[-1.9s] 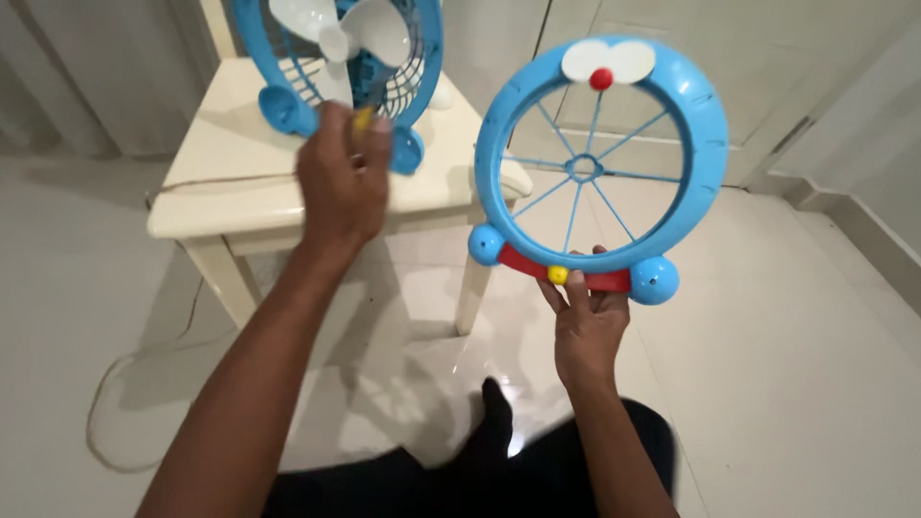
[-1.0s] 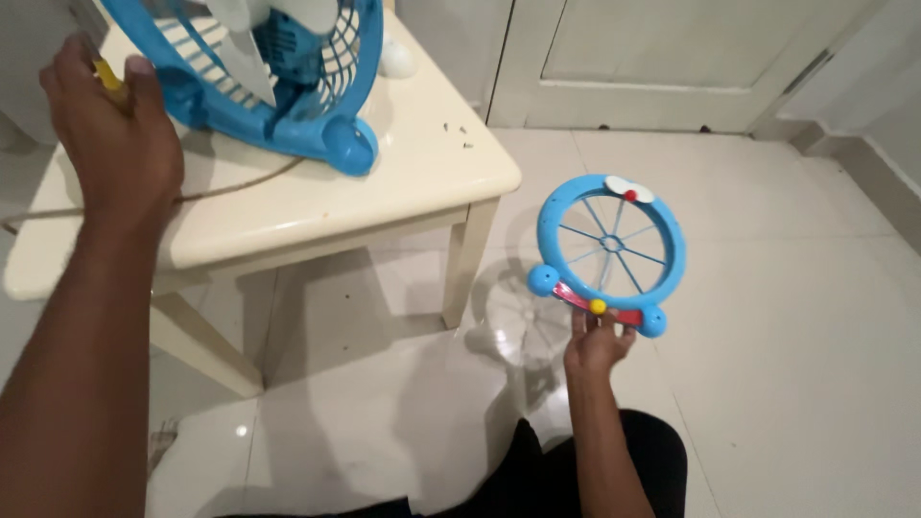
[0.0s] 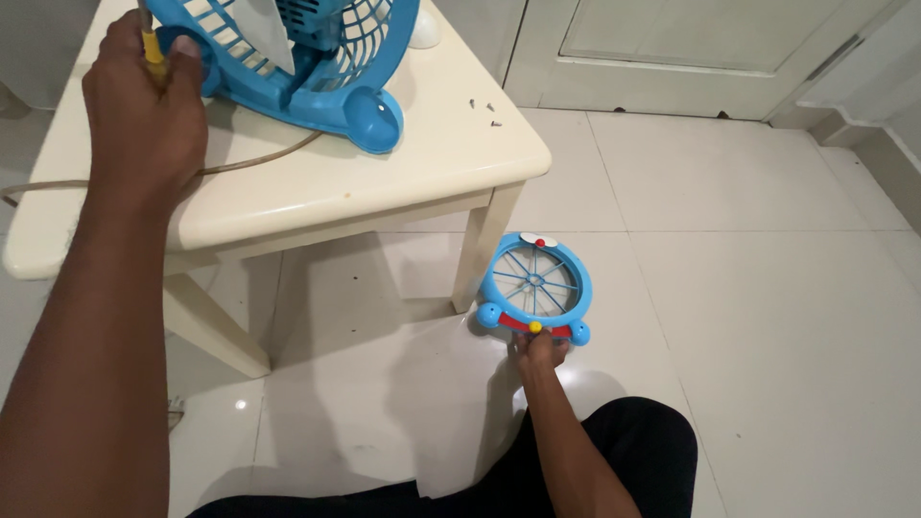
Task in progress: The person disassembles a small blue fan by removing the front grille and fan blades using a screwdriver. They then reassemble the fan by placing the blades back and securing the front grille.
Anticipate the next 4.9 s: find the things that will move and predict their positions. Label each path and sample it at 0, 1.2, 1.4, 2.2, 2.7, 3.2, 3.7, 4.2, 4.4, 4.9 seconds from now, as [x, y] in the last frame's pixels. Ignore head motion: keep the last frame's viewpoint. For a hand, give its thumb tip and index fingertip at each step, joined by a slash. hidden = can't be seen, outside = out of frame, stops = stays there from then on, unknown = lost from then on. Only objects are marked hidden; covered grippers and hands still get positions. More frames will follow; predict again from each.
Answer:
blue cartoon-face front grille: [535, 283] [520, 300] [493, 328] stops
blue fan body: [288, 50] outside outside outside outside outside outside outside stops
yellow-handled screwdriver: [153, 49] [168, 42] [175, 45] [179, 49] [143, 45] [105, 43] [95, 39] [99, 40] [124, 52] [114, 45]
left hand: [186, 47]/[168, 28] [179, 43]/[140, 13] [183, 46]/[138, 11] [182, 62]/[146, 21] [143, 34]/[126, 20] [95, 2]/[129, 23] [101, 2]/[137, 77] [114, 9]/[130, 81] [142, 22]/[140, 80] [124, 16]/[130, 57]
right hand: [547, 326]/[560, 327] [552, 328]/[551, 335] [563, 305]/[568, 303] [481, 107]/[491, 88] [413, 49]/[420, 36] [418, 49]/[415, 31] [418, 33]/[412, 18] [404, 43]/outside [405, 57]/[441, 9] [399, 70]/[451, 23]

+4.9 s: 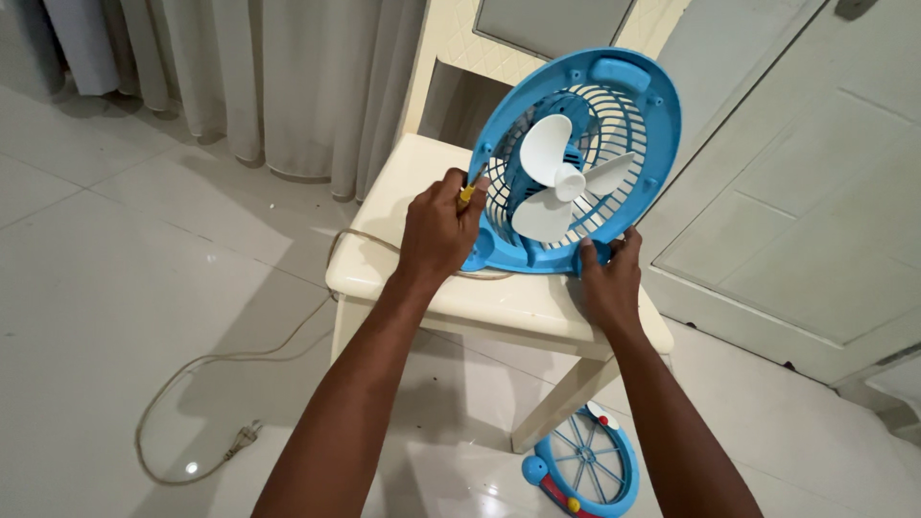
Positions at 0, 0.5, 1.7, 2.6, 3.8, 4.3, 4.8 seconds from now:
white three-blade propeller: [568, 184] [568, 184] [564, 177] [563, 174] [552, 172] stops
yellow-handled screwdriver: [468, 193] [464, 186] [477, 205] [482, 208] [466, 203] stops
left hand: [486, 184]/[468, 199] [475, 183]/[464, 189] [487, 202]/[469, 197] [497, 202]/[473, 176] [484, 196]/[474, 150] [487, 193]/[476, 153] [484, 197]/[477, 158]
right hand: [587, 244]/[625, 226] [575, 251]/[626, 226] [532, 182]/[576, 173] [537, 186]/[574, 165] [535, 189]/[565, 160] [533, 190]/[560, 160] [534, 194]/[565, 166]

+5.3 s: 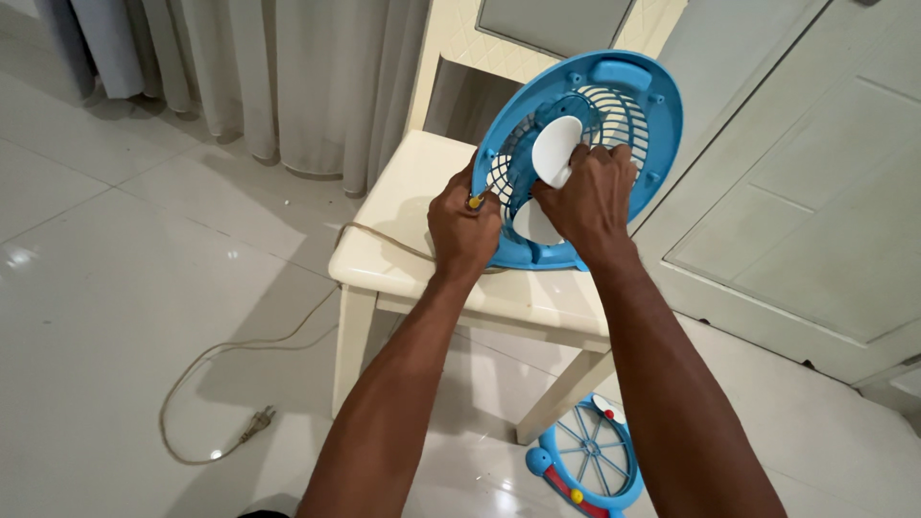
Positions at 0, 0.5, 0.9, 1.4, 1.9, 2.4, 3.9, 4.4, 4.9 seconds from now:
blue fan body: [576, 155] [574, 154] [577, 149] [577, 153] [578, 154] [579, 156] [552, 154] [552, 162] [520, 215]
white three-blade propeller: [555, 170] [565, 168] [561, 168] [561, 174] [562, 176] [568, 179] [614, 262] [681, 269] [700, 304]
yellow-handled screwdriver: [475, 201] [475, 200] [478, 198] [481, 201] [482, 201] [483, 201] [450, 181] [449, 180] [432, 193]
left hand: [488, 192]/[482, 152] [487, 194]/[481, 151] [486, 197]/[482, 149] [490, 198]/[482, 148] [490, 199]/[482, 149] [491, 198]/[482, 149] [487, 175]/[481, 159] [487, 174]/[476, 158] [467, 183]/[454, 182]
right hand: [538, 189]/[572, 162] [542, 175]/[568, 164] [546, 182]/[563, 160] [546, 187]/[557, 166] [551, 187]/[558, 171] [557, 182]/[570, 184] [607, 262]/[617, 240] [685, 278]/[683, 260] [717, 314]/[704, 290]

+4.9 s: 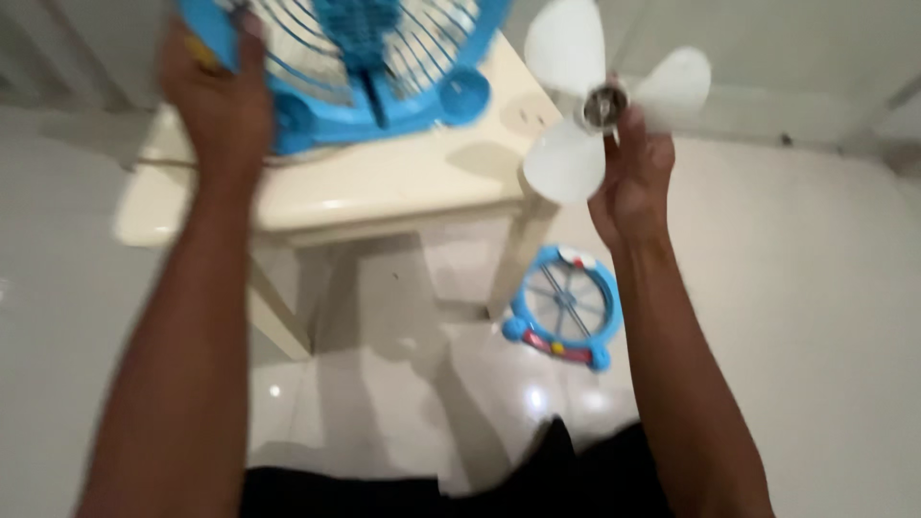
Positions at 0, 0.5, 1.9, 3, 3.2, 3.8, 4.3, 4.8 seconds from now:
blue fan body: [357, 50] [358, 104] [380, 88] outside outside outside outside outside
white three-blade propeller: [606, 107] [675, 196] [576, 297] [563, 310] stops
yellow-handled screwdriver: [202, 52] hidden hidden [199, 24] [204, 32] [218, 21] [180, 8] [162, 16]
left hand: [251, 21]/[229, 25] [236, 71]/[242, 88] [245, 32]/[237, 42] outside outside [213, 10]/outside [199, 19]/outside [186, 10]/outside
right hand: [640, 115]/[625, 86] [697, 198]/[688, 180] [568, 319]/[561, 299] [534, 5]/outside [480, 27]/[496, 3] [460, 76]/[455, 30] [438, 98]/[438, 28] [383, 142]/[378, 63]

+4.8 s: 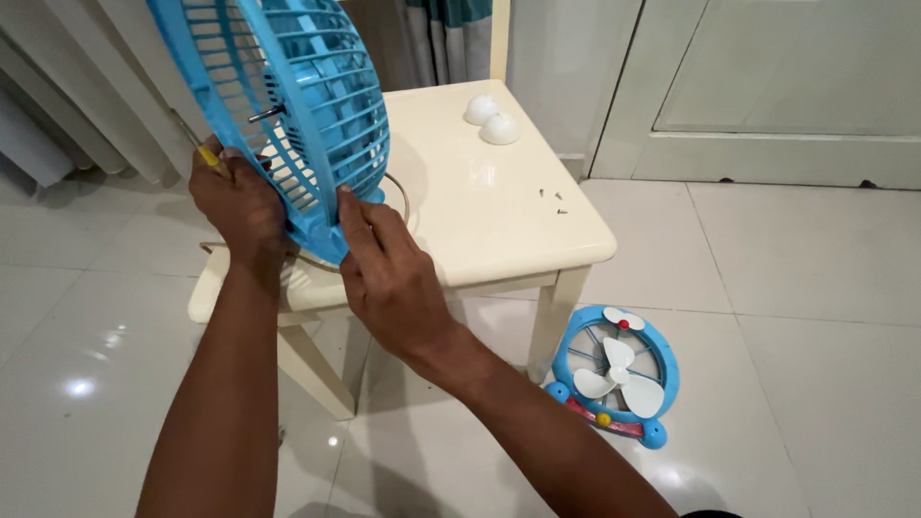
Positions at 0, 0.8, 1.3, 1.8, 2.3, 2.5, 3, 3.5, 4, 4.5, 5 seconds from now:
blue fan body: [288, 108] [328, 89] [348, 77] [351, 73] [369, 72] [375, 71] [359, 80] [349, 85] [353, 83] [360, 78] [362, 79]
yellow-handled screwdriver: [209, 155] [220, 149] [241, 146] [234, 157] [193, 247] [199, 251] [187, 198] [223, 141] [233, 142] [243, 142] [182, 167]
beige power cord: [213, 246] [213, 246] [213, 246] [213, 246] [252, 246] [255, 248] [242, 202] [240, 159] [197, 213] [269, 175] [230, 457]
left hand: [227, 149]/[236, 132] [233, 146]/[226, 133] [249, 149]/[231, 129] [238, 151]/[234, 136] [213, 265]/[211, 253] [216, 265]/[209, 257] [213, 219]/[206, 220] [235, 158]/[229, 161] [264, 141]/[252, 155] [247, 165]/[243, 153] [206, 140]/[230, 174]
right hand: [358, 246]/[341, 188] [420, 202]/[413, 164] [451, 172]/[450, 169] [437, 152]/[437, 150] [443, 150]/[437, 142] [446, 151]/[441, 144] [444, 149]/[434, 146] [438, 145]/[428, 143] [436, 145]/[432, 151] [435, 152]/[433, 149] [437, 155]/[435, 156]

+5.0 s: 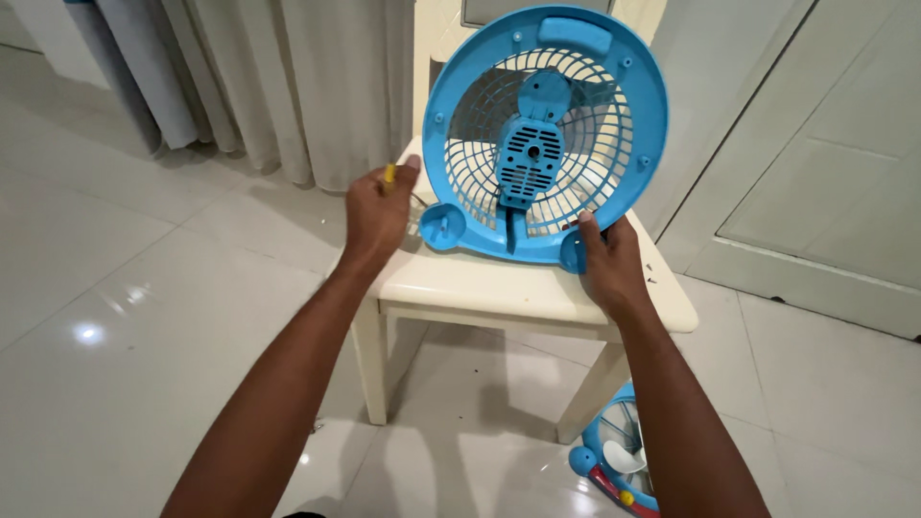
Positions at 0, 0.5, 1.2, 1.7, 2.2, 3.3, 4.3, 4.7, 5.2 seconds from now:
blue fan body: [540, 141] [533, 139] [524, 191] [507, 216] [504, 207] [519, 164] [529, 152] [537, 150] [541, 150]
white three-blade propeller: [626, 458] [626, 458] [626, 458] [626, 458] [657, 444] [680, 419] [774, 328] [629, 280] [539, 239]
yellow-handled screwdriver: [390, 174] [430, 197] [424, 203] [419, 205] [416, 203] [419, 204] [424, 207] [435, 213] [444, 213]
left hand: [419, 159]/[416, 187] [450, 192]/[439, 174] [451, 196]/[447, 190] [446, 206]/[446, 209] [440, 207]/[440, 211] [447, 204]/[447, 200] [451, 205]/[444, 207] [458, 209]/[452, 201] [458, 214]/[453, 193]
right hand: [585, 212]/[576, 213] [586, 210]/[590, 212] [698, 248]/[713, 245] [706, 395]/[707, 395] [647, 477]/[655, 440] [671, 444]/[681, 423] [753, 352]/[774, 334] [664, 301]/[681, 282] [607, 253]/[640, 239]

